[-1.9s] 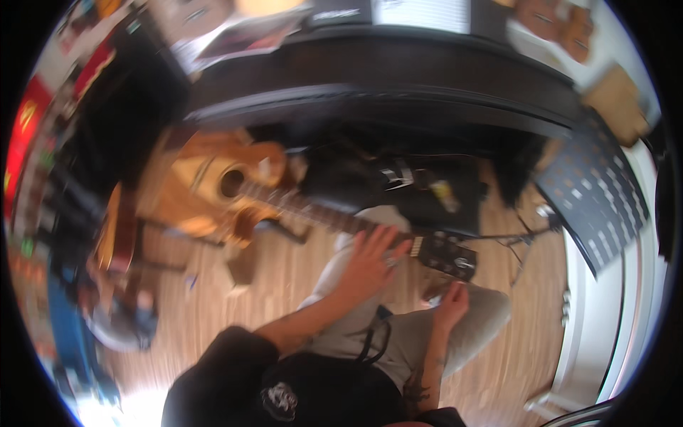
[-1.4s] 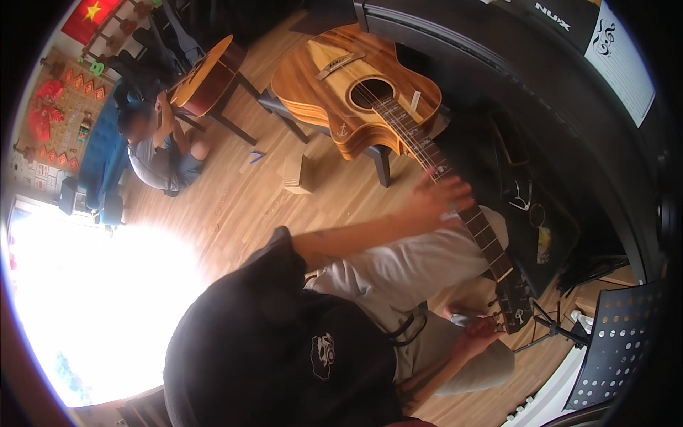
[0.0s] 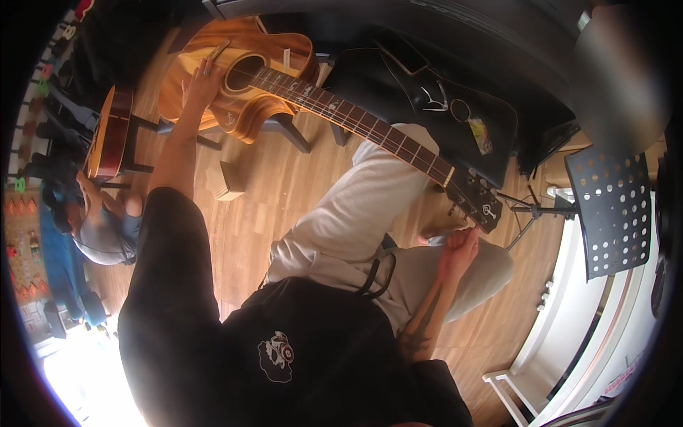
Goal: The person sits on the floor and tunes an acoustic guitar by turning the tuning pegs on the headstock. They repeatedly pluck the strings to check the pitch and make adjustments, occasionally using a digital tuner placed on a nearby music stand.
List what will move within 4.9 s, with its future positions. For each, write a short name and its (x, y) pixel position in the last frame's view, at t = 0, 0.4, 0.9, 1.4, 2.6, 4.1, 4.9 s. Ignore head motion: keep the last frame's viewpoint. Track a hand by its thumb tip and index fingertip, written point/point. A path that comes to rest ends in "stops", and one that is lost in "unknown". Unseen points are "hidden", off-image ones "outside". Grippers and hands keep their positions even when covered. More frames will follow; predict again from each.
wooden cutaway acoustic guitar: (272, 82) (273, 82) (289, 83) (306, 85) (299, 80) (291, 76) (304, 83)
left hand: (220, 69)/(209, 57) (220, 69)/(209, 63) (220, 71)/(213, 66) (339, 142)/(322, 114) (315, 144)/(302, 112) (390, 182)/(388, 153) (378, 180)/(383, 155)
right hand: (478, 229)/(466, 237) (481, 232)/(465, 237) (473, 232)/(456, 233) (476, 236)/(459, 227) (478, 237)/(455, 223) (469, 245)/(454, 250) (392, 195)/(409, 172)

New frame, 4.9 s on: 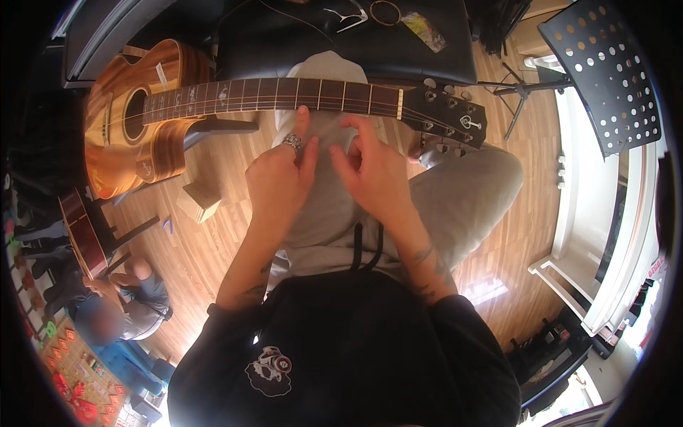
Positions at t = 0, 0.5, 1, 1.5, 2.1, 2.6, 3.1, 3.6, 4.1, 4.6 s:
left hand: (313, 143)/(304, 112) (304, 146)/(293, 106) (271, 141)/(248, 119) (260, 139)/(234, 109) (255, 138)/(229, 109) (261, 135)/(231, 105) (285, 152)/(275, 134) outside (302, 308)/(317, 275) (225, 92)/(227, 77)
right hand: (336, 154)/(344, 117) (349, 140)/(353, 109) (354, 135)/(355, 105) (346, 140)/(346, 103) (347, 140)/(341, 105) (349, 140)/(344, 104) (351, 145)/(347, 106) (363, 172)/(366, 142) (389, 172)/(390, 164) (430, 131)/(425, 126)

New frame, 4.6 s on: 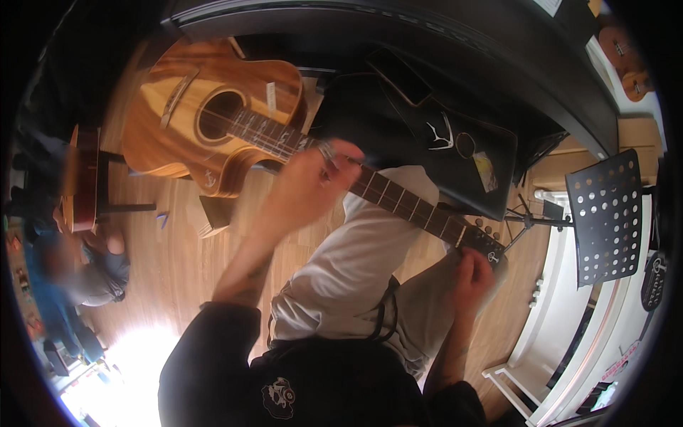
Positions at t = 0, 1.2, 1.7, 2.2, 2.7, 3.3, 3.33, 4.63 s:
black smartphone: (400, 76) (397, 73) (418, 69) (402, 75) (410, 81) stops
loose bronze guitar string: hidden (390, 116) (372, 115) (360, 164) (376, 187) (390, 222) (391, 223) (368, 239)
left hand: (356, 171)/(361, 157) (377, 98)/(378, 93) (366, 102)/(364, 96) (328, 169)/(331, 155) (318, 200)/(312, 166) (195, 183)/(185, 156) (190, 179)/(180, 153) (190, 106)/(188, 98)
right hand: (470, 258)/(466, 252) (408, 99)/(422, 71) (423, 90)/(432, 69) (410, 99)/(418, 69) (441, 220)/(436, 218) (531, 258)/(528, 252) (537, 257)/(533, 251) (523, 308)/(525, 295)

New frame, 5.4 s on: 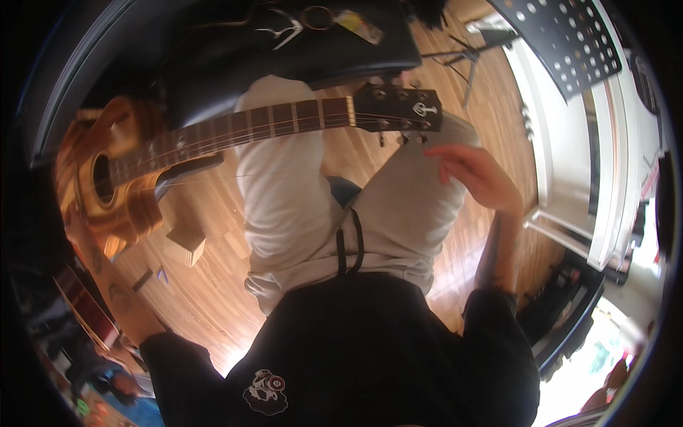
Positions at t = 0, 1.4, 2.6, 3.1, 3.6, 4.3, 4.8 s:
loose bronze guitar string: (256, 174) (267, 147) (274, 143) (262, 257) (266, 271) hidden hidden
left hand: (72, 204)/(74, 203) (66, 203)/(68, 213) (66, 211)/(68, 219) (107, 273)/(103, 271) (118, 275)/(117, 270) (114, 278)/(116, 273) (110, 262)/(115, 251)
right hand: (449, 163)/(430, 153) (430, 104)/(429, 103) (437, 116)/(444, 121) (552, 189)/(536, 183) (565, 183)/(560, 196) (510, 166)/(502, 156) (491, 181)/(485, 186)

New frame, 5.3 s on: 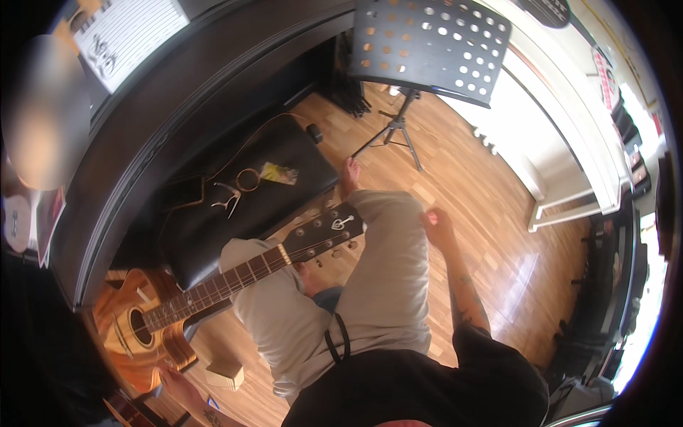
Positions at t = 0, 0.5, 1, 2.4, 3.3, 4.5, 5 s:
black smartphone: (181, 193) (181, 193) (181, 193) (181, 193) (176, 195) (440, 73) (464, 92)
black perforated music stand: (429, 45) (429, 45) (421, 49) (437, 69) (440, 76) stops
left hand: (157, 370)/(165, 367) (154, 373)/(159, 367) (176, 393)/(180, 390) (181, 370)/(189, 370) (201, 362)/(207, 362) (194, 356)/(201, 354) (187, 358)/(194, 360)
right hand: (420, 216)/(426, 216) (427, 121)/(417, 123) (428, 83)/(422, 81) (428, 108)/(421, 103) (196, 202)/(187, 174) (415, 95)/(454, 90) (447, 96)/(462, 104)

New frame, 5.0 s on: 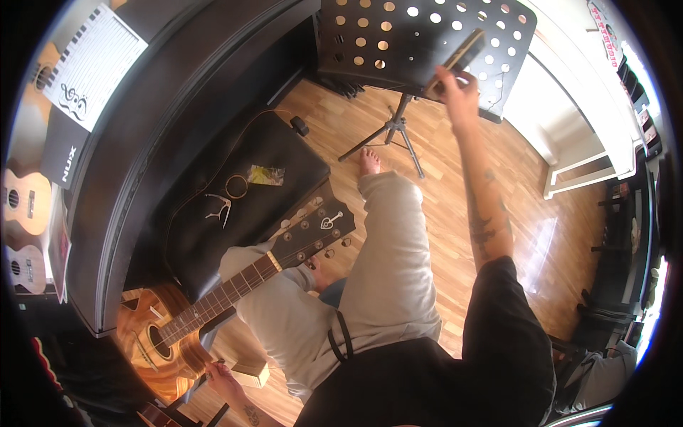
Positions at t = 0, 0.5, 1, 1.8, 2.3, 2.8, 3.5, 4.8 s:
black smartphone: (456, 61) (424, 66) (421, 52) (419, 51) (413, 52) (414, 52) (414, 50) (301, 184)
left hand: (205, 363)/(212, 365) (208, 368)/(214, 368) (207, 363)/(212, 364) (209, 362)/(214, 362) (211, 362)/(216, 362) (210, 361)/(215, 361) (208, 360)/(214, 359) (219, 364)/(216, 364)
right hand: (436, 68)/(457, 74) (403, 79)/(432, 78) (395, 68)/(437, 68) (395, 72)/(442, 69) (393, 76)/(442, 64) (397, 78)/(441, 70) (395, 79)/(444, 60) (275, 304)/(255, 279)

